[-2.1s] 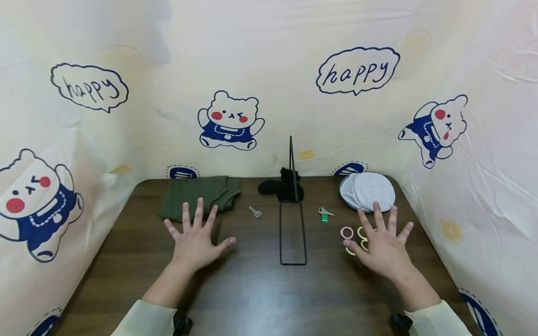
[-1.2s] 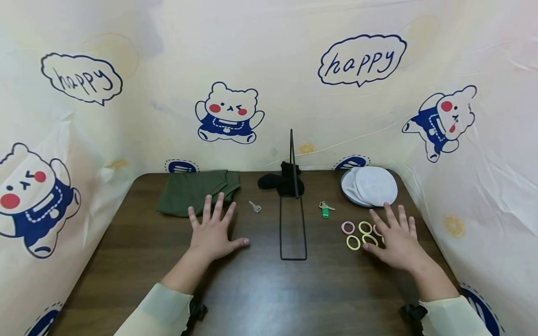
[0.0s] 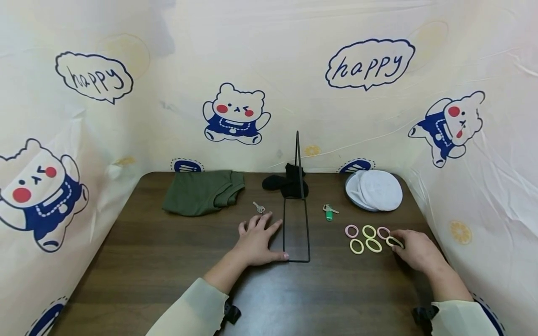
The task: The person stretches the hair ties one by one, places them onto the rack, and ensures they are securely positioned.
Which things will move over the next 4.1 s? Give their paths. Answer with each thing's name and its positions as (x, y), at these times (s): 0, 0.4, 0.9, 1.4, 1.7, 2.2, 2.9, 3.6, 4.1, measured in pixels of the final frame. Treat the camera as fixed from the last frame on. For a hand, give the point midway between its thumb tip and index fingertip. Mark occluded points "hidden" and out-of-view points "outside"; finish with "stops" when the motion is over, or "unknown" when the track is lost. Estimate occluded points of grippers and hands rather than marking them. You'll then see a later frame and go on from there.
yellow hair tie: (394, 243) (392, 235) (374, 221) (349, 209) (332, 207) (309, 203) (304, 189) (299, 161) (297, 145)
right hand: (385, 243) (381, 235) (364, 221) (339, 211) (322, 208) (298, 206) (292, 191) (290, 163) (289, 146)

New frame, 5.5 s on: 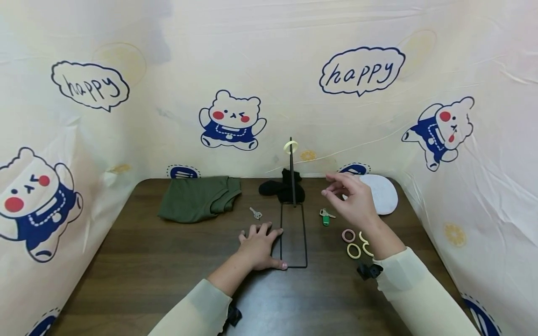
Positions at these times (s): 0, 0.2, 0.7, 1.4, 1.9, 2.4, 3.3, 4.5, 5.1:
pink hair tie: hidden hidden hidden hidden (380, 236) (380, 236) (380, 234) (357, 212) (332, 210)
right hand: (316, 186) (321, 195) (334, 211) (354, 225) (363, 229) (371, 236) (374, 236) (353, 216) (326, 214)

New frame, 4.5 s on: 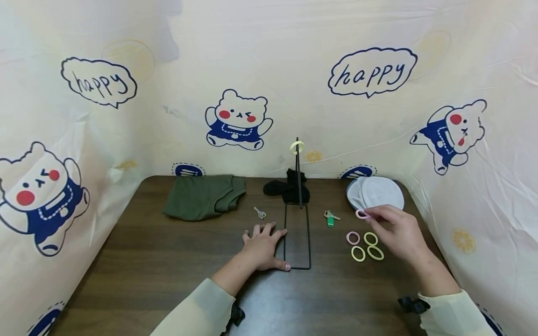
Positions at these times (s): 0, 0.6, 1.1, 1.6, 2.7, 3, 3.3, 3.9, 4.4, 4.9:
pink hair tie: (363, 215) (339, 212) (321, 212) (306, 210) (301, 182) (299, 169) (298, 158) (297, 152) stops
right hand: (359, 218) (333, 216) (317, 215) (303, 213) (296, 186) (294, 173) (292, 163) (295, 157) (304, 168) (314, 183)

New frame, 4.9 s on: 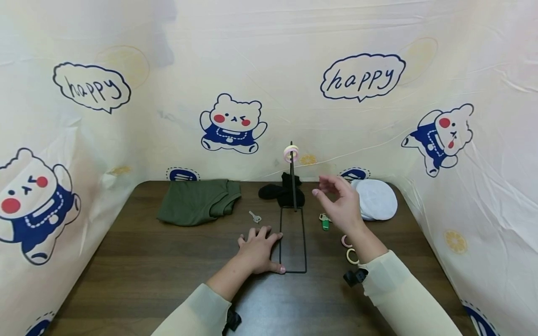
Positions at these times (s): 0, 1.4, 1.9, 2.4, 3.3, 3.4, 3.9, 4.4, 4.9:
yellow hair tie: hidden (364, 241) (364, 241) (366, 240) (360, 235) (357, 233) (340, 225) (325, 216) (314, 210)
right hand: (308, 186) (348, 223) (353, 235) (355, 239) (354, 234) (351, 233) (335, 226) (322, 220) (310, 215)

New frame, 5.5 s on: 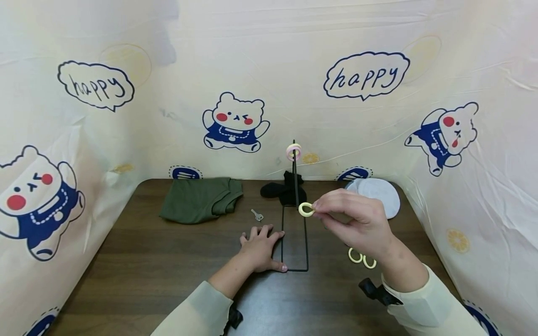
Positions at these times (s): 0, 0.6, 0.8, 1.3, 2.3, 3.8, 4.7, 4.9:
yellow hair tie: (307, 209) (298, 202) (297, 198) (297, 186) (297, 157) stops
right hand: (307, 216) (295, 207) (294, 200) (290, 182) (292, 153) (331, 203) (346, 237) (349, 243)

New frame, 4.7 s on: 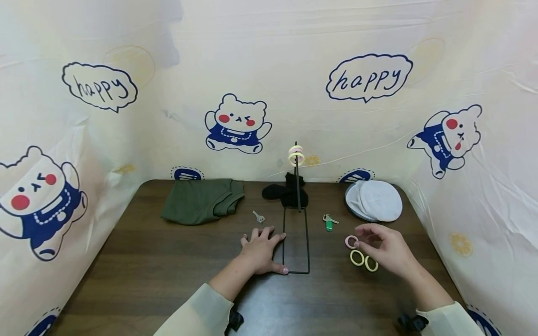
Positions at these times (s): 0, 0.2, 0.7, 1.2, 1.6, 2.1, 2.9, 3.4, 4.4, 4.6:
yellow hair tie: (372, 263) (372, 263) (372, 263) (374, 259) (374, 255) (361, 244) (333, 224) (319, 223) (302, 194) (301, 183)
right hand: (348, 239) (351, 245) (357, 259) (361, 262) (362, 256) (351, 244) (325, 227) (312, 226) (297, 198) (295, 186)

